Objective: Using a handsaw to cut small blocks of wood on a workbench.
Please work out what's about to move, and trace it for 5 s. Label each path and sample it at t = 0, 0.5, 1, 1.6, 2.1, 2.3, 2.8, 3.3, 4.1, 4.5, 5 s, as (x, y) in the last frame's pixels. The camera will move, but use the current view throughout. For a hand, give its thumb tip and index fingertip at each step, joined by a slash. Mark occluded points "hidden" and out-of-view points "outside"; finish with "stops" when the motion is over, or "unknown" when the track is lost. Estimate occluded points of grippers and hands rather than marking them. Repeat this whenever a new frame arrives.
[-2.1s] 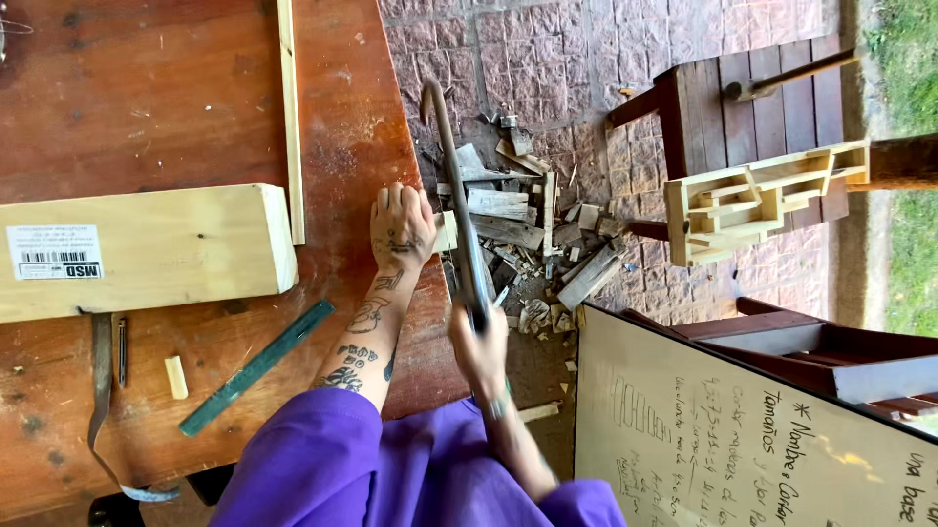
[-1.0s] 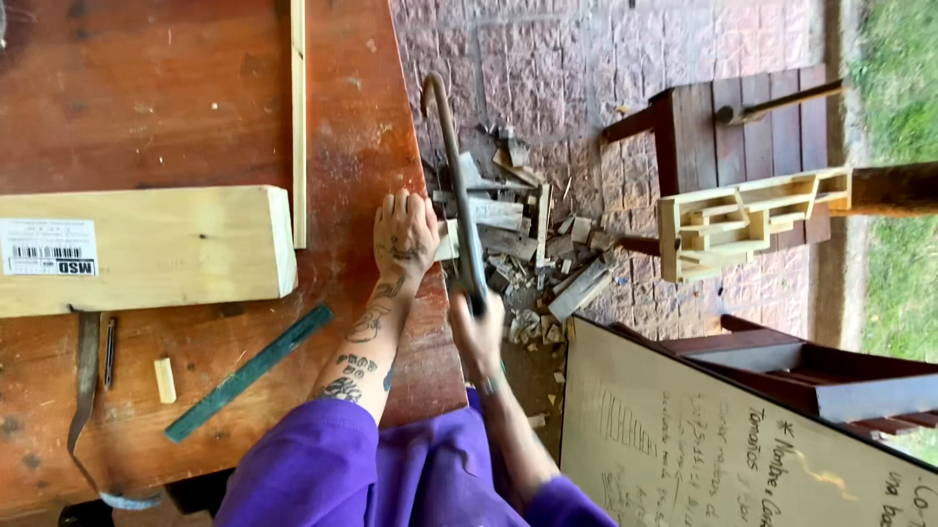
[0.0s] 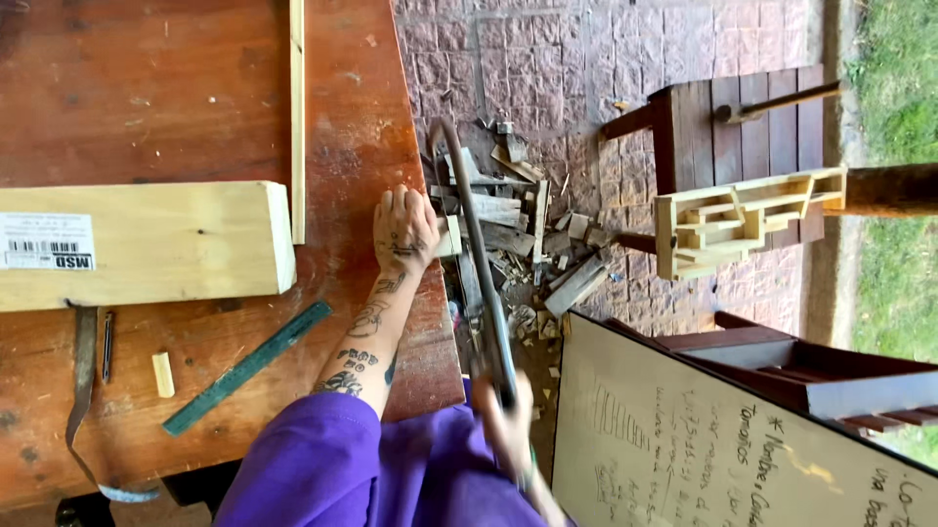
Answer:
metal-framed hacksaw: (479, 259) (482, 248) (459, 191) (463, 199) (468, 209) (475, 200) (482, 230) (477, 246) (470, 228) (473, 220) (466, 260)
small flat wood block being cut: (446, 237) (451, 244) (444, 242) (449, 245) (447, 251) (445, 244) (432, 242) (444, 261) (440, 258) (441, 263) (433, 256)
left hand: (423, 198)/(418, 213) (430, 207)/(426, 195) (424, 202)/(419, 221) (436, 209)/(426, 224) (426, 212)/(423, 211) (432, 219)/(427, 225) (435, 266)/(416, 240) (450, 287)/(436, 259) (449, 277)/(435, 236) (451, 282)/(435, 240) (444, 272)/(423, 236)
right hand: (483, 382)/(484, 396) (471, 361)/(476, 378) (455, 291)/(456, 308) (456, 311)/(455, 329) (454, 319)/(455, 339) (459, 315)/(460, 336) (468, 346)/(469, 373) (468, 371)/(474, 386) (465, 360)/(470, 374) (466, 351)/(469, 367) (470, 387)/(476, 400)

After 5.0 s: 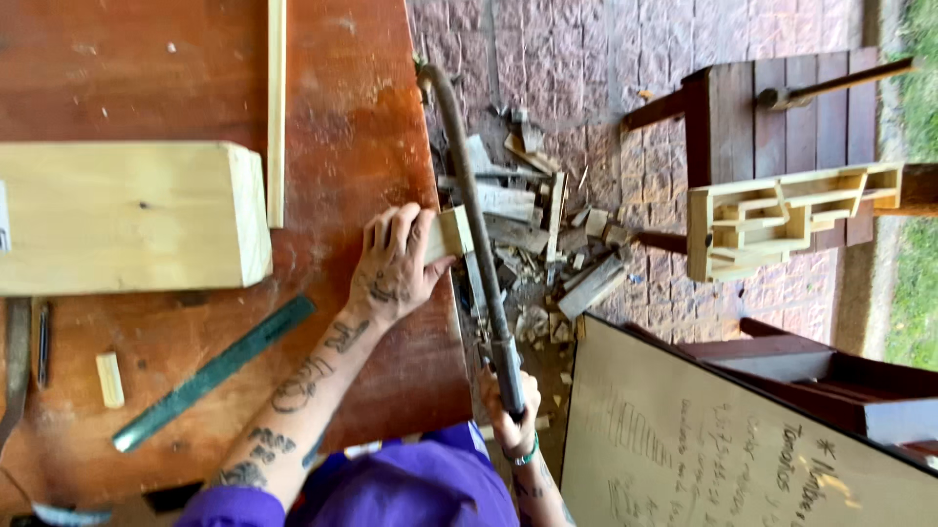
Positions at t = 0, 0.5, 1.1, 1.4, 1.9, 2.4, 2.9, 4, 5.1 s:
metal-framed hacksaw: (481, 242) (490, 208) (477, 207) (490, 198) (481, 233) (492, 254) (548, 283) (502, 243) (482, 199)
right hand: (486, 396)/(492, 411) (490, 372)/(493, 387) (488, 361)/(491, 377) (483, 358)/(487, 375) (499, 376)/(500, 393) (507, 397)/(509, 418) (524, 422)/(539, 445) (495, 397)/(501, 430) (479, 320)/(478, 337)

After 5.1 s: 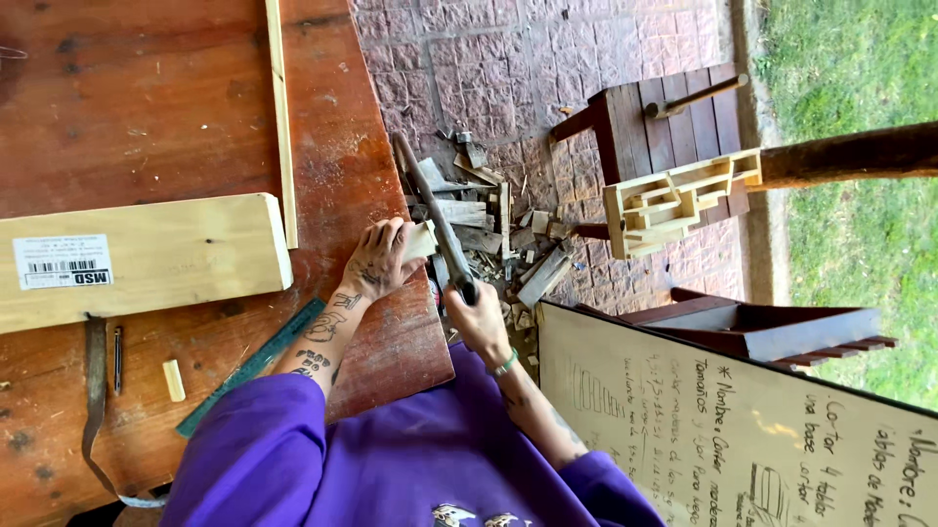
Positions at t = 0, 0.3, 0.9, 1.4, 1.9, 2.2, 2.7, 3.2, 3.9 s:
metal-framed hacksaw: (438, 218) (452, 223) (470, 254) (469, 244) (475, 248) (465, 241) (479, 265) (458, 231) (442, 198)
right hand: (446, 295)/(447, 306) (462, 306)/(468, 322) (497, 354)/(509, 375) (489, 339)/(493, 353) (486, 349)/(489, 368) (482, 332)/(487, 352) (493, 364)/(502, 385) (469, 324)/(475, 340) (446, 275)/(448, 292)

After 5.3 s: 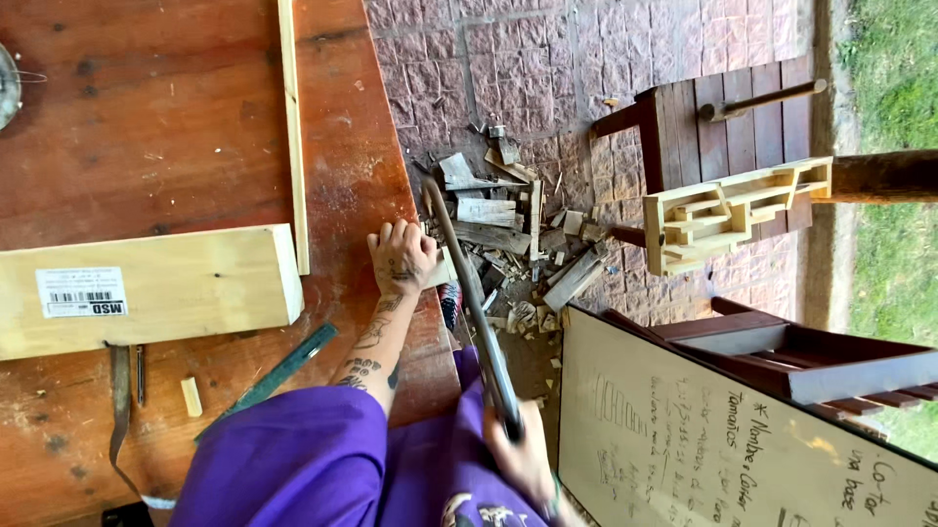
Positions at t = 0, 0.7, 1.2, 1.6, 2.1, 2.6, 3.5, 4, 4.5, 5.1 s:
metal-framed hacksaw: (472, 305) (453, 224) (458, 273) (465, 257) (472, 303) (462, 263) (448, 217) (469, 275) (468, 274) (458, 243)
right hand: (488, 417)/(495, 436) (454, 311)/(456, 324) (470, 379)/(473, 390) (472, 369)/(474, 381) (469, 426)/(478, 437) (468, 363)/(476, 380) (442, 295)/(446, 310) (473, 380)/(479, 396) (479, 378)/(481, 395) (464, 325)/(469, 342)

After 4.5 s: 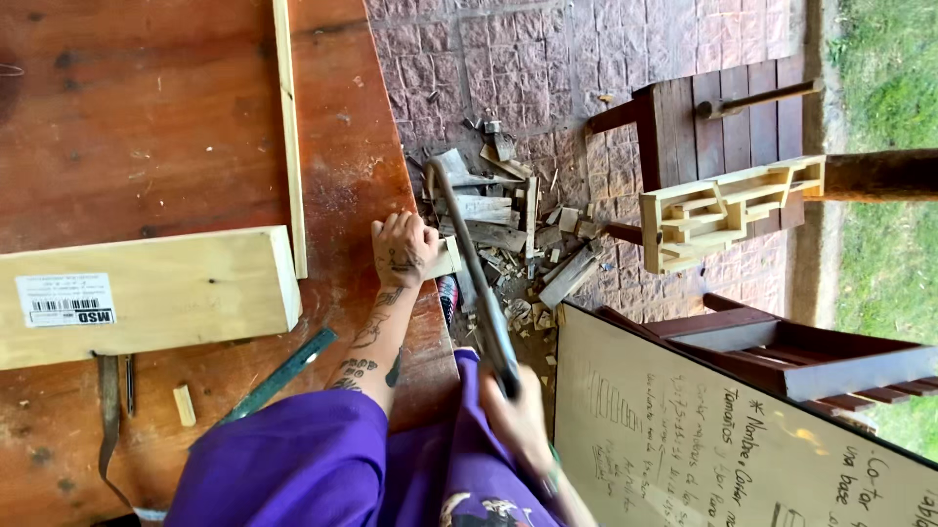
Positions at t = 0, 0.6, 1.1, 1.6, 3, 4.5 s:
metal-framed hacksaw: (475, 272) (465, 241) (474, 248) (463, 213) (547, 384) (590, 387)
small flat wood block being cut: (444, 258) (444, 262) (440, 256) (438, 254) (359, 239) (231, 310)
left hand: (418, 226)/(417, 240) (417, 233)/(417, 242) (419, 213)/(416, 226) (420, 211)/(412, 225) (342, 269)/(348, 228) (203, 334)/(219, 329)
right hand: (486, 379)/(489, 397) (471, 325)/(477, 343) (479, 350)/(480, 368) (457, 318)/(461, 339) (526, 452)/(533, 485) (589, 450)/(606, 476)

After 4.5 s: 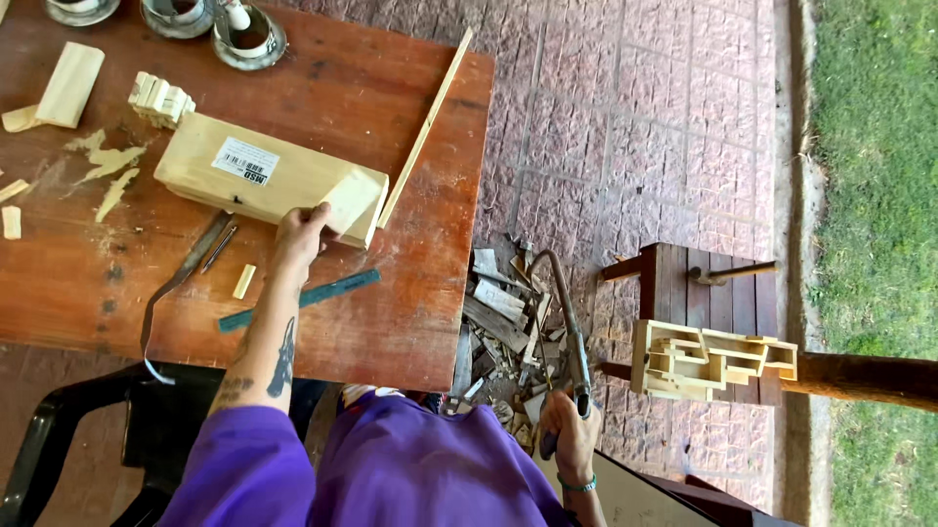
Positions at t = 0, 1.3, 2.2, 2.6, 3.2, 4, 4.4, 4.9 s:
metal-framed hacksaw: (570, 334) (504, 291) (514, 305) (509, 285) (494, 255) (493, 264) (502, 271) (500, 243)
small flat wood block being cut: (347, 202) (373, 257) (454, 276) (470, 272) (470, 269) (474, 265) (481, 260) (475, 267)
left hand: (327, 203)/(329, 214) (349, 236)/(328, 243) (460, 291)/(454, 259) (461, 287)/(466, 263) (458, 285)/(459, 259) (462, 262)/(460, 252) (471, 253)/(468, 248) (465, 270)/(468, 253)
right hand: (557, 393)/(565, 419) (488, 364)/(491, 397) (485, 388)/(484, 395) (480, 365)/(480, 389) (472, 323)/(469, 332) (473, 341)/(471, 350) (481, 350)/(479, 360) (477, 305)/(476, 316)

